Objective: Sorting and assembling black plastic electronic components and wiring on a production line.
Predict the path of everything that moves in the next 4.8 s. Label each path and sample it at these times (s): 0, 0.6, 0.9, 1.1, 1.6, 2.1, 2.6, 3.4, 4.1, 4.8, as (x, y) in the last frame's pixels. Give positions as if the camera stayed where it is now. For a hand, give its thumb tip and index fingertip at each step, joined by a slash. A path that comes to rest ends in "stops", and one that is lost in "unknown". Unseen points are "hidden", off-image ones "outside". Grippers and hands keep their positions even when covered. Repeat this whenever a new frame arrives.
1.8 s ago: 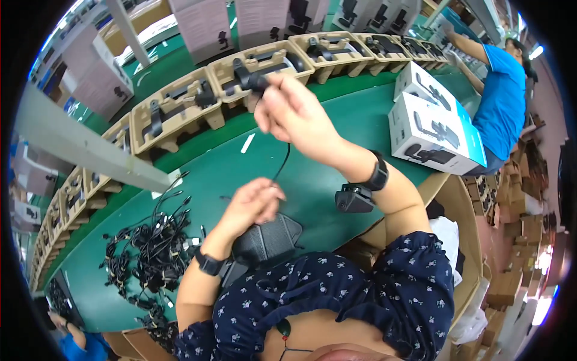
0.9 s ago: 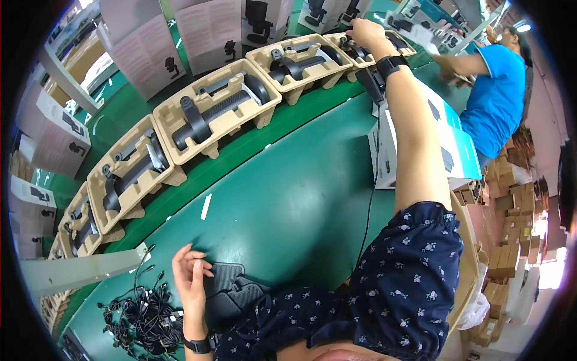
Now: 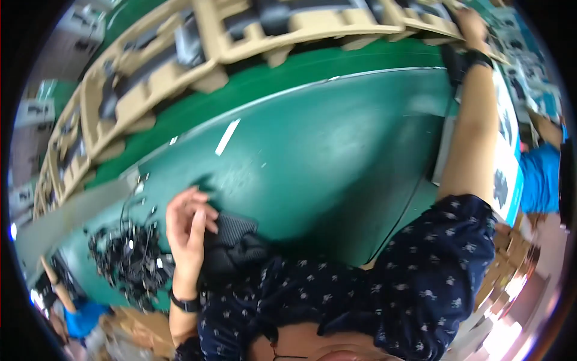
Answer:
bundled black cable: hidden hidden (157, 276) (157, 276) (156, 270) (167, 271) (145, 273) (152, 162) (164, 154) (197, 138)
square black plastic plate: (255, 283) (255, 283) (255, 283) (211, 276) (192, 277) (179, 269) (158, 279) (442, 18) (403, 3) (415, 5)
left hand: (196, 218)/(187, 197) (176, 275)/(165, 266) (174, 278)/(170, 277) (178, 282)/(168, 282) (177, 264)/(156, 264) (161, 288)/(158, 279) (145, 294)/(138, 285) (146, 180)/(153, 169) (152, 167)/(160, 161) (177, 234)/(192, 201)
right hand: (433, 7)/(443, 7) outside (240, 193)/(213, 165) (251, 264)/(203, 253) (237, 257)/(188, 257) (197, 251)/(168, 244) (159, 245)/(152, 246) outside (411, 12)/(414, 4) (196, 189)/(178, 170)

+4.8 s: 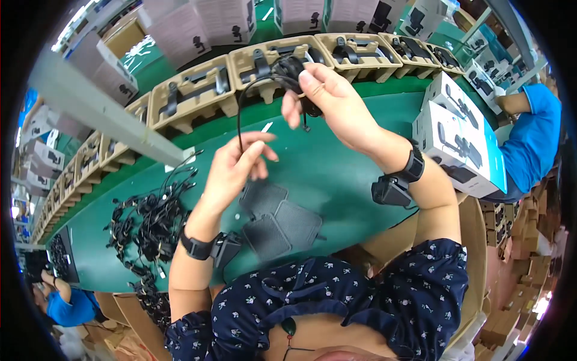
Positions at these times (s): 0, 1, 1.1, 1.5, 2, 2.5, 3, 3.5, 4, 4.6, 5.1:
bundled black cable: (296, 79) (242, 224) (241, 202) (434, 50) (428, 48) (404, 45) hidden hidden hidden hidden hidden
bundled black cable: hidden hidden hidden hidden hidden hidden hidden hidden (167, 237) (161, 234) (152, 238)
square black plastic plate: (267, 236) (267, 236) (267, 236) (265, 218) (255, 211) (251, 216) (238, 206) (233, 164) (306, 118) (426, 50) (410, 39)
left hand: (261, 137)/(272, 131) (238, 221)/(248, 230) (234, 209)/(247, 212) (270, 245)/(282, 218) (253, 239)/(247, 193) (227, 236)/(243, 202) (219, 224)/(234, 199) (243, 192)/(249, 186) (182, 243)/(178, 240) (176, 243)/(163, 235) (156, 242)/(155, 242)
right hand: (299, 81)/(286, 87) (253, 226)/(234, 210) (262, 202)/(250, 191) (429, 48)/(434, 52) (424, 46)/(430, 45) (401, 43)/(403, 43) (396, 29)/(397, 33) (331, 69)/(332, 68) (324, 130)/(324, 121) (432, 43)/(434, 41) (403, 48)/(407, 43)

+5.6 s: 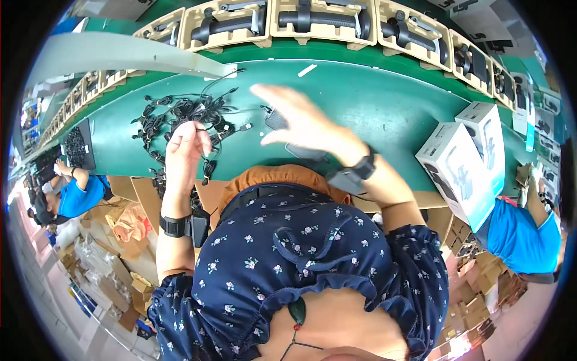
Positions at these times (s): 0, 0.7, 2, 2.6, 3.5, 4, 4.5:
bundled black cable: (194, 122) (336, 80) (474, 58) (470, 68) hidden hidden hidden
bundled black cable: hidden hidden hidden hidden (212, 123) (214, 130) (249, 112)
square black plastic plate: (307, 150) (307, 150) (307, 150) (307, 150) (317, 135) (472, 64) (465, 61)
left hand: (189, 126)/(203, 128) (284, 137)/(290, 140) (211, 147)/(205, 131) (206, 152)/(202, 136) (226, 133)/(221, 121) (221, 144)/(219, 132) (250, 124)/(247, 111)
right hand: (270, 126)/(260, 89) (340, 80)/(315, 79) (475, 59)/(478, 62) (476, 51)/(481, 57) (320, 131)/(327, 121) (478, 61)/(486, 64) (457, 51)/(469, 46)

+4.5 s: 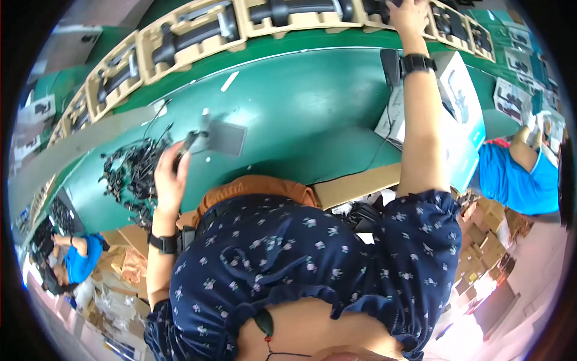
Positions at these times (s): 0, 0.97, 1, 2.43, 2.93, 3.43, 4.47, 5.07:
bundled black cable: (185, 147) (228, 173) (228, 175) outside outside hidden hidden hidden
square black plastic plate: (401, 7) (473, 21) stops
square black plastic plate: (225, 138) (225, 138) (225, 138) (225, 138) (225, 138) (225, 138) (214, 119) (354, 30)
left hand: (189, 159)/(183, 148) (234, 156)/(245, 172) (233, 158)/(244, 175) (229, 151)/(237, 150) (218, 157)/(224, 154) (214, 157)/(220, 153) (137, 187)/(133, 187) (162, 197)/(150, 196)
right hand: (384, 0)/outside (236, 172)/(212, 150) (240, 177)/(216, 153) outside outside outside (236, 122)/(226, 113) (376, 24)/(380, 17)

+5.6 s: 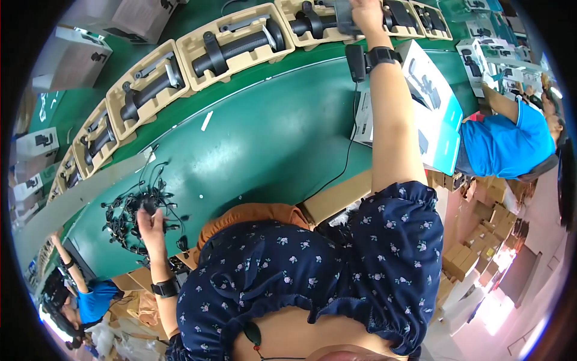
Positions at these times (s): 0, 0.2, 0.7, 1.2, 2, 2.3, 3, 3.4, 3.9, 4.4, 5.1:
bundled black cable: (150, 206) (163, 200) (172, 195) (192, 178) (225, 162) (201, 205) outside (342, 5) (338, 11) hidden hidden
square black plastic plate: (348, 16) (356, 19) (351, 8) (356, 7) stops
left hand: (157, 210)/(153, 207) (172, 207)/(168, 198) (180, 203)/(171, 191) (193, 188)/(188, 175) (221, 203)/(235, 205) (211, 196)/(214, 203) (203, 191)/(201, 178) (189, 196)/(187, 186) (184, 203)/(184, 194) (136, 222)/(134, 219) (136, 207)/(130, 202)
right hand: outside (362, 2)/outside outside (304, 20)/(307, 8) (226, 156)/(207, 157) (218, 210)/(193, 199) outside (347, 3)/(349, 1) outside outside (366, 43)/(379, 25)

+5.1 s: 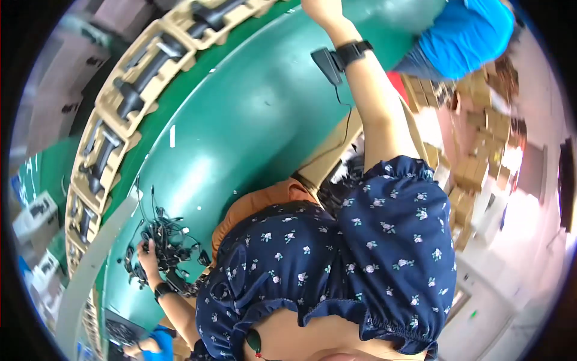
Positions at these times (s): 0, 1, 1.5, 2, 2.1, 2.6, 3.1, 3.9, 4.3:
bundled black cable: hidden hidden hidden (160, 232) (160, 232) (143, 247) (174, 224) (173, 214) (171, 244)
stack of black plastic plates: hidden (346, 163) (315, 132) (173, 163) (173, 163) (173, 163) (173, 163) (141, 186) (152, 197)
square black plastic plate: hidden hidden hidden (212, 159) (215, 158) (196, 130) outside (152, 45) (152, 45)
left hand: (153, 239)/(145, 239) (151, 231)/(143, 220) (150, 231)/(139, 225) (166, 236)/(155, 229) (166, 236)/(155, 229) (147, 243)/(137, 242) (180, 227)/(168, 222) (181, 225)/(172, 221) (171, 245)/(168, 241)
right hand: outside (345, 159)/(344, 156) (315, 129)/(322, 108) (235, 142)/(229, 112) (238, 164)/(218, 135) (226, 99)/(224, 86) outside (162, 180)/(150, 180) (168, 228)/(148, 228)

